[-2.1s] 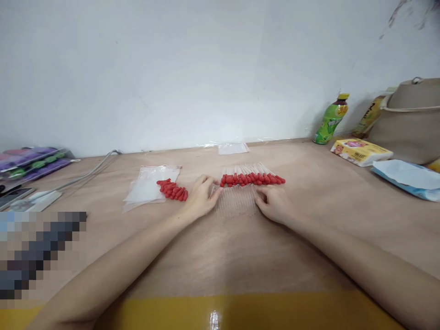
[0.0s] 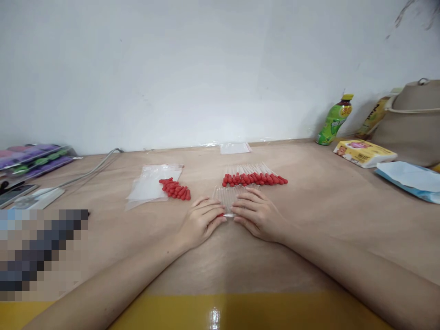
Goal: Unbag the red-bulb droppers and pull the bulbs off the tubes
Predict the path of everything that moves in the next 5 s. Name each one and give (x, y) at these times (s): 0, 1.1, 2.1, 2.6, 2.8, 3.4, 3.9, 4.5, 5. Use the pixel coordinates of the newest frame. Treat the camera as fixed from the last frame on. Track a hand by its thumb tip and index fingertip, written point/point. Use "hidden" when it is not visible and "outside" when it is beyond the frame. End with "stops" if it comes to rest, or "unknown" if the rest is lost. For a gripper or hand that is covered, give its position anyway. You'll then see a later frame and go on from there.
red rubber dropper bulb: (222, 215) (170, 170) (165, 185) hidden hidden hidden hidden hidden hidden
clear dropper tube: (232, 215) (252, 190) (258, 188) (253, 193) hidden hidden hidden hidden hidden
red rubber dropper bulb: (224, 183) (224, 183) (224, 183) (224, 183) (224, 183) (224, 183) (221, 195) (218, 210) (221, 214)
left hand: (225, 218)/(228, 214) (173, 173)/(176, 171) (173, 178)/(170, 182) (228, 215)/(230, 197) (238, 223)/(237, 197) (231, 198)/(229, 186) (239, 172)/(233, 176) (211, 210)/(212, 210) (225, 220)/(227, 210)
right hand: (237, 218)/(231, 212) (258, 196)/(252, 188) (263, 192)/(257, 188) (257, 195)/(252, 193) (252, 199)/(248, 196) (246, 206)/(245, 196) (263, 186)/(259, 192) (247, 214)/(239, 195) (240, 216)/(233, 211)

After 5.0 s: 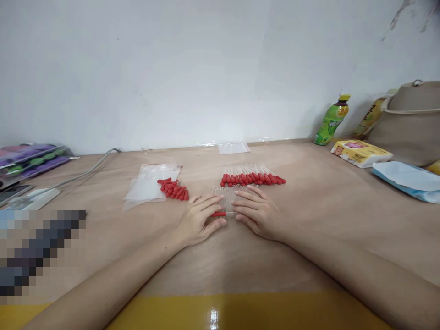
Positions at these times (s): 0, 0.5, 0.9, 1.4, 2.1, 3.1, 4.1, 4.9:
red rubber dropper bulb: (219, 214) (225, 216) (224, 221) (224, 229) (164, 174) (167, 179) stops
clear dropper tube: (232, 214) (231, 216) (232, 220) (234, 228) (264, 189) (263, 190) hidden hidden
red rubber dropper bulb: hidden hidden (222, 183) (222, 183) (222, 183) (222, 183) (222, 178) (219, 208)
left hand: (224, 220)/(225, 210) (226, 215)/(230, 211) (226, 220)/(227, 221) (227, 230)/(225, 229) (167, 175)/(163, 175) (226, 223)/(221, 201) (224, 181)/(226, 177) (207, 215)/(216, 210)
right hand: (239, 215)/(231, 211) (236, 219)/(226, 210) (239, 224)/(231, 218) (248, 229)/(236, 224) (271, 195)/(264, 188) (269, 196)/(261, 189) (267, 194)/(262, 189) (246, 210)/(240, 191)

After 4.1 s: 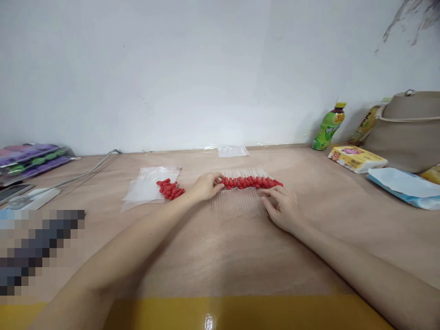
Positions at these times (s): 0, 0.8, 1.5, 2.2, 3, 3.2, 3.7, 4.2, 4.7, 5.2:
red rubber dropper bulb: (221, 182) (216, 211) (219, 220) (220, 224) (217, 229) (207, 222) (163, 171) (165, 183) (196, 179) (198, 167)
clear dropper tube: hidden (231, 202) (228, 220) (227, 224) (228, 231) (231, 224) (221, 194) (206, 200) (205, 200) (209, 203)
left hand: (223, 184)/(224, 180) (204, 218)/(214, 213) (220, 223)/(225, 216) (218, 225)/(223, 223) (217, 231)/(220, 230) (206, 226)/(211, 226) (164, 173)/(163, 167) (170, 178)/(167, 183) (197, 191)/(203, 191) (196, 172)/(201, 169)
right hand: (264, 198)/(260, 193) (243, 213)/(237, 194) (231, 221)/(230, 220) (232, 228)/(224, 223) (240, 232)/(228, 228) (245, 228)/(232, 223) (233, 206)/(222, 196) (207, 203)/(207, 202) (196, 211)/(207, 204) (220, 208)/(225, 208)

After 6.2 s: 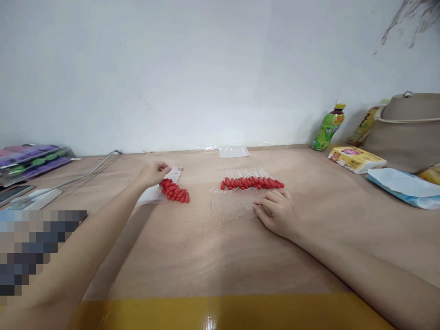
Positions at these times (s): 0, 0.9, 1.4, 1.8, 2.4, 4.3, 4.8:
red rubber dropper bulb: (223, 187) (209, 173) (215, 212) (225, 219) (230, 222) hidden (165, 181)
clear dropper tube: hidden (216, 160) (235, 211) (239, 217) (235, 222) (241, 209) (243, 210)
right hand: (257, 205)/(255, 205) (259, 205)/(256, 205) (244, 218)/(237, 202) (241, 220)/(235, 216) (240, 227)/(233, 222) (254, 216)/(244, 206) (256, 217)/(245, 207)

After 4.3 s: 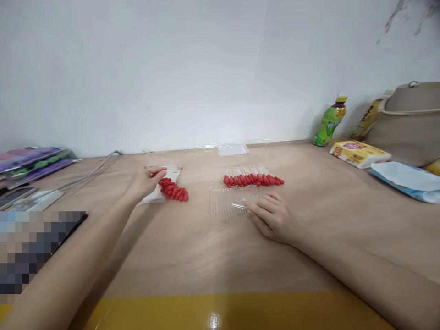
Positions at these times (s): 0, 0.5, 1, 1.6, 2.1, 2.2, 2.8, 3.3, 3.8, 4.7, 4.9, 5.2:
clear dropper tube: (240, 206) (241, 207) (245, 198) hidden hidden hidden hidden hidden hidden hidden hidden hidden
red rubber dropper bulb: hidden hidden (226, 179) (226, 179) (226, 179) (226, 179) (225, 178) (217, 202) (224, 214) (227, 223) stops
clear dropper tube: hidden hidden hidden hidden hidden hidden hidden (238, 190) (238, 214) (235, 224) stops
right hand: (253, 213)/(243, 204) (255, 214)/(244, 204) (256, 204)/(249, 199) (243, 210)/(241, 201) (244, 218)/(240, 199) (245, 217)/(239, 199) (253, 208)/(247, 199) (253, 205)/(251, 183) (242, 218)/(236, 212) (242, 228)/(232, 221) (246, 227)/(232, 221) (248, 228)/(234, 222)

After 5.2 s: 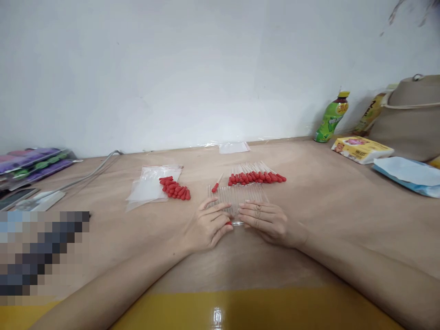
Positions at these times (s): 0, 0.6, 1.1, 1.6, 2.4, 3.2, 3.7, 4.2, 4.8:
red rubber dropper bulb: (230, 224) (171, 171) (166, 178) hidden hidden hidden hidden hidden hidden
clear dropper tube: (239, 224) (247, 194) (236, 189) (232, 196) hidden hidden hidden hidden hidden
red rubber dropper bulb: (215, 188) (215, 188) (215, 188) (215, 188) (213, 181) (224, 214) (227, 218) (229, 222) (181, 176)
clear dropper tube: (221, 178) (221, 178) (221, 178) (221, 178) (221, 171) (238, 215) (237, 218) (237, 222) (265, 185)
left hand: (231, 225)/(234, 225) (172, 174)/(176, 169) (170, 175)/(164, 176) (175, 172)/(174, 174) (213, 185)/(210, 188) (225, 222)/(227, 213) (232, 222)/(235, 216) (229, 225)/(234, 224) (180, 183)/(184, 178)
right hand: (251, 225)/(237, 219) (256, 203)/(247, 195) (242, 191)/(236, 189) (232, 199)/(237, 203) (241, 195)/(241, 187) (243, 220)/(234, 213) (241, 223)/(232, 214) (245, 226)/(234, 219) (273, 190)/(266, 184)

